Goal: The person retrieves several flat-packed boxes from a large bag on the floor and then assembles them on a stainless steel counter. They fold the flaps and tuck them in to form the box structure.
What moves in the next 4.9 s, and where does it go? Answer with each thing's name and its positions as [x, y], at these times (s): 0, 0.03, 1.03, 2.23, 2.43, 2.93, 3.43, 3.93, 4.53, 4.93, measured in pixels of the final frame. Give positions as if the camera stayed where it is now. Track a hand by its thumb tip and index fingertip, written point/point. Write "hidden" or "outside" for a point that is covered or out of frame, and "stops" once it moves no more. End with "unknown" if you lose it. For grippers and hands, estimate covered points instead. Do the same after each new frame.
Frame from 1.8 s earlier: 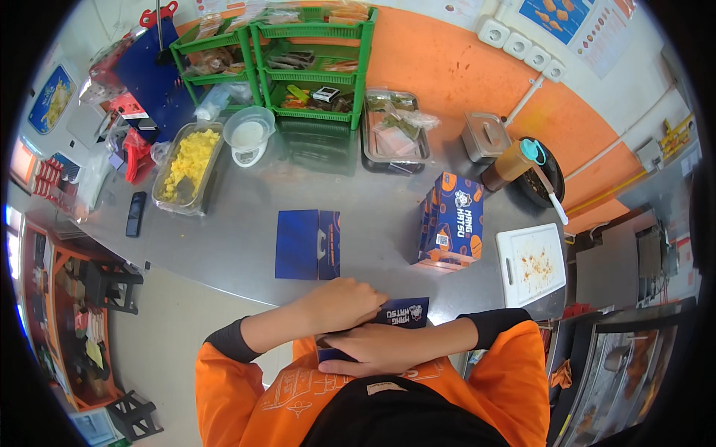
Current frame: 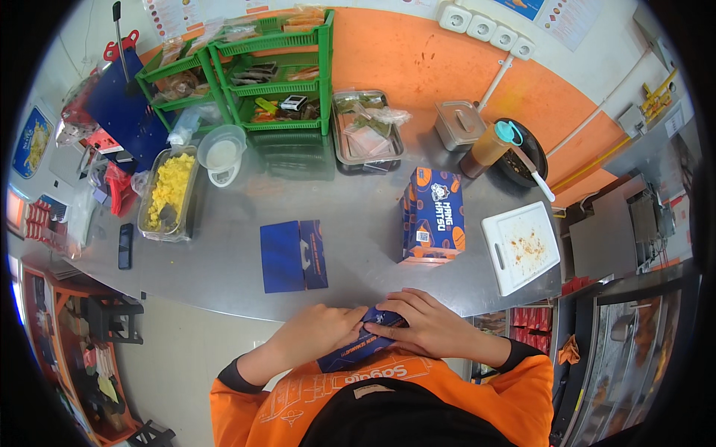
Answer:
blue and orange takeaway box: [361, 339] [361, 339] [431, 213] [446, 204] stops
blue and orange takeaway box: [293, 256] [293, 256] [293, 256] [286, 257] [280, 266] [285, 255] [303, 280] [351, 301] [355, 314] [331, 316]
left hand: [360, 331]/[363, 310] [360, 332]/[363, 311] [410, 215]/[403, 199] [259, 261]/[246, 242] [260, 260]/[256, 235] [270, 248]/[258, 217] [280, 257]/[274, 236] [348, 297]/[358, 269] [331, 310]/[350, 280] [323, 305]/[342, 271]
right hand: [392, 350]/[371, 327] [392, 350]/[370, 328] [456, 219]/[468, 198] [309, 289]/[300, 275] [299, 296]/[289, 283] [297, 274]/[305, 252] [295, 320]/[323, 261] [344, 328]/[359, 292] [393, 334]/[393, 315] [361, 329]/[362, 319]

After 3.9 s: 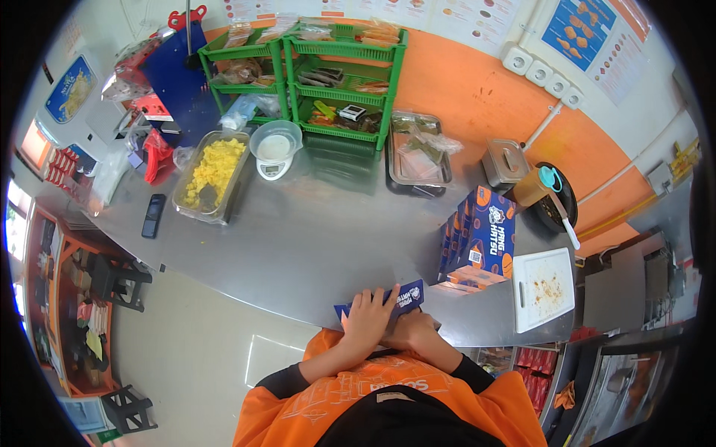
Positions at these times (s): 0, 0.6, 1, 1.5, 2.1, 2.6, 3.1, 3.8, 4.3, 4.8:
blue and orange takeaway box: [383, 314] [387, 327] [372, 327] [368, 356] [369, 367] [386, 372] [387, 373] [384, 367] [386, 365] [385, 360]
left hand: [379, 309]/[395, 285] [361, 320]/[386, 294] [358, 313]/[383, 284] [368, 336]/[384, 309] [361, 362]/[387, 329] [382, 374]/[386, 333] [387, 363]/[378, 334] [383, 344]/[383, 326] [375, 341]/[380, 328] [369, 338]/[373, 325]
right hand: [370, 339]/[388, 307] [416, 351]/[419, 334] [394, 341]/[396, 333] [348, 394]/[355, 375] [381, 397]/[405, 383] [405, 368]/[410, 334] [403, 356]/[395, 340] [400, 348]/[393, 331] [412, 352]/[411, 334] [433, 373]/[422, 367]

